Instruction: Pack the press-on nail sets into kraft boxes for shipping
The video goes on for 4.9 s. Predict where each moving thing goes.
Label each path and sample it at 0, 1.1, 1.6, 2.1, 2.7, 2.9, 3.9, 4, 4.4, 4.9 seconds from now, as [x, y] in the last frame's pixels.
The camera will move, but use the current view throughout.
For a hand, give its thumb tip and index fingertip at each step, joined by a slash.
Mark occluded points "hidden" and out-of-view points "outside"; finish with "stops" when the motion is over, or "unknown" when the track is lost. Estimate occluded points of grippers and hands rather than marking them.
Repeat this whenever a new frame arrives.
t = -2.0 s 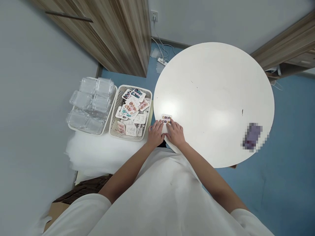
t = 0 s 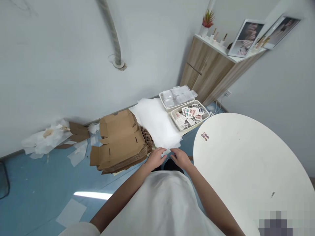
clear plastic hinged case: hidden [169, 103] [174, 109] [192, 145] [236, 187] [244, 195] [245, 195] [247, 196] [253, 201] [261, 209]
left hand: [166, 155]/[168, 150] [169, 106]/[165, 104] [172, 111]/[168, 108] [188, 139]/[188, 141] [230, 181]/[225, 177] [239, 192]/[233, 187] [243, 190]/[238, 182] [244, 191]/[240, 182] [244, 207]/[251, 189] [253, 214]/[260, 198]
right hand: [172, 154]/[170, 149] [171, 107]/[171, 103] [179, 112]/[179, 109] [198, 148]/[200, 143] [254, 196]/[247, 185] [258, 202]/[248, 187] [245, 211]/[257, 198] [243, 210]/[254, 197] [250, 215]/[259, 203] [258, 222]/[267, 211]

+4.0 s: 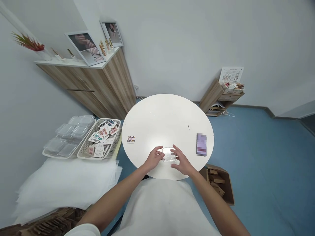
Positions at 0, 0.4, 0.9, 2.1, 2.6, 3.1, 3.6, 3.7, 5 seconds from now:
clear plastic hinged case: [169, 154] [172, 153] [177, 153] [174, 153] [170, 151] [169, 153] [169, 152] [169, 152] [169, 144]
left hand: [165, 155]/[164, 149] [171, 164]/[168, 147] [176, 162]/[173, 147] [171, 160]/[169, 155] [168, 160]/[164, 156] [166, 161]/[164, 157] [165, 163]/[163, 157] [165, 163]/[163, 157] [165, 160]/[162, 154]
right hand: [173, 166]/[171, 151] [176, 164]/[175, 151] [180, 162]/[180, 150] [180, 149]/[177, 147] [177, 158]/[177, 152] [174, 162]/[174, 154] [174, 161]/[174, 155] [174, 160]/[174, 155] [175, 156]/[176, 150]

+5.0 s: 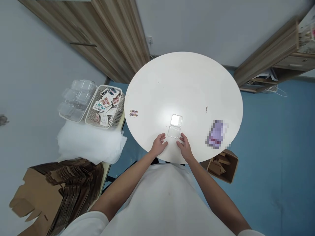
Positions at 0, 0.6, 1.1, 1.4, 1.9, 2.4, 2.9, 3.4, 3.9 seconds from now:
press-on nail card: [134, 113] [134, 113] [134, 113] [134, 113] [134, 113] [135, 113] [136, 118] [163, 133] [174, 133]
left hand: [167, 142]/[165, 134] [159, 147]/[158, 139] [123, 144]/[124, 138] [125, 134]/[126, 129] [129, 120]/[128, 111] [131, 118]/[133, 109] [133, 122]/[135, 112] [158, 138]/[162, 127] [168, 138]/[172, 128]
right hand: [178, 141]/[182, 133] [175, 142]/[182, 133] [149, 146]/[156, 137] [148, 143]/[153, 135] [140, 122]/[142, 113] [138, 119]/[140, 111] [139, 123]/[141, 112] [167, 140]/[168, 127] [176, 140]/[178, 129]

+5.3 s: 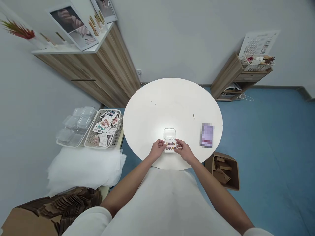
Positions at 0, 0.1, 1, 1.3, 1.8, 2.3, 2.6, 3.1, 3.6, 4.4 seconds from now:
press-on nail card: [170, 146] [171, 147] [175, 151] [175, 148] [173, 147] [166, 147] [152, 144] [132, 133] [131, 128] [132, 126]
clear plastic hinged case: [170, 141] [171, 142] [176, 146] [175, 148] [173, 147] [166, 147] [152, 144] [133, 133] [131, 128] [132, 126]
left hand: [167, 145]/[165, 144] [167, 145]/[166, 144] [169, 149]/[170, 147] [169, 147]/[170, 146] [166, 145]/[169, 146] [162, 151]/[161, 148] [147, 149]/[146, 143] [130, 138]/[128, 132] [129, 133]/[128, 129] [129, 138]/[127, 130]
right hand: [175, 150]/[175, 140] [176, 151]/[177, 140] [182, 143]/[180, 140] [187, 141]/[181, 138] [180, 149]/[180, 142] [171, 149]/[172, 141] [156, 144]/[158, 141] [133, 137]/[139, 131] [130, 133]/[135, 127] [131, 135]/[139, 128]

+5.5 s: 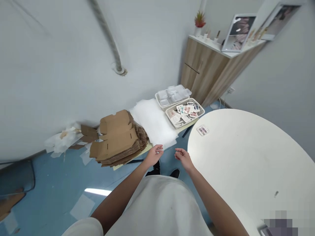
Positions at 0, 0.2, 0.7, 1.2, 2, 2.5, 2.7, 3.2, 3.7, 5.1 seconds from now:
white foam wrapping sheet: [155, 122] [155, 122] [155, 122] [152, 121] [154, 123] [153, 123] [153, 123] [154, 122] [169, 130] [222, 165]
left hand: [164, 152]/[163, 147] [157, 149]/[157, 144] [162, 135]/[161, 133] [162, 131]/[161, 131] [156, 135]/[157, 138] [156, 138]/[157, 139] [158, 140]/[158, 141] [162, 142]/[160, 142] [172, 145]/[167, 143] [208, 172]/[210, 164]
right hand: [176, 152]/[175, 150] [166, 146]/[166, 144] [163, 137]/[165, 131] [161, 143]/[157, 134] [164, 134]/[165, 132] [168, 132]/[167, 132] [168, 131]/[168, 132] [172, 139]/[168, 132] [184, 143]/[181, 135] [220, 203]/[226, 194]

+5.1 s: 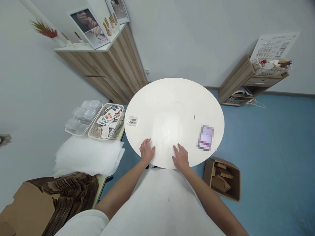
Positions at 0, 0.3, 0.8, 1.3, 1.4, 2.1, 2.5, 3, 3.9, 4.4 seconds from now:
press-on nail card: [133, 121] [133, 121] [133, 121] [133, 121] [133, 121] [145, 128] [153, 132] [157, 135] [166, 142] [166, 142]
clear plastic hinged case: [133, 121] [133, 121] [133, 121] [133, 121] [133, 121] [135, 124] [152, 132] [167, 143] stops
left hand: [154, 147]/[152, 140] [158, 152]/[157, 144] [158, 148]/[158, 139] [140, 137]/[136, 129] [132, 131]/[127, 124] [132, 127]/[132, 123] [147, 137]/[149, 131] [161, 147]/[162, 142] [159, 158]/[161, 150] [151, 153]/[156, 152]
right hand: [174, 157]/[173, 147] [171, 156]/[172, 147] [172, 153]/[173, 144] [151, 145]/[154, 137] [141, 137]/[145, 132] [136, 132]/[138, 125] [157, 141]/[156, 134] [173, 155]/[170, 146] [168, 158]/[167, 155] [164, 156]/[166, 153]

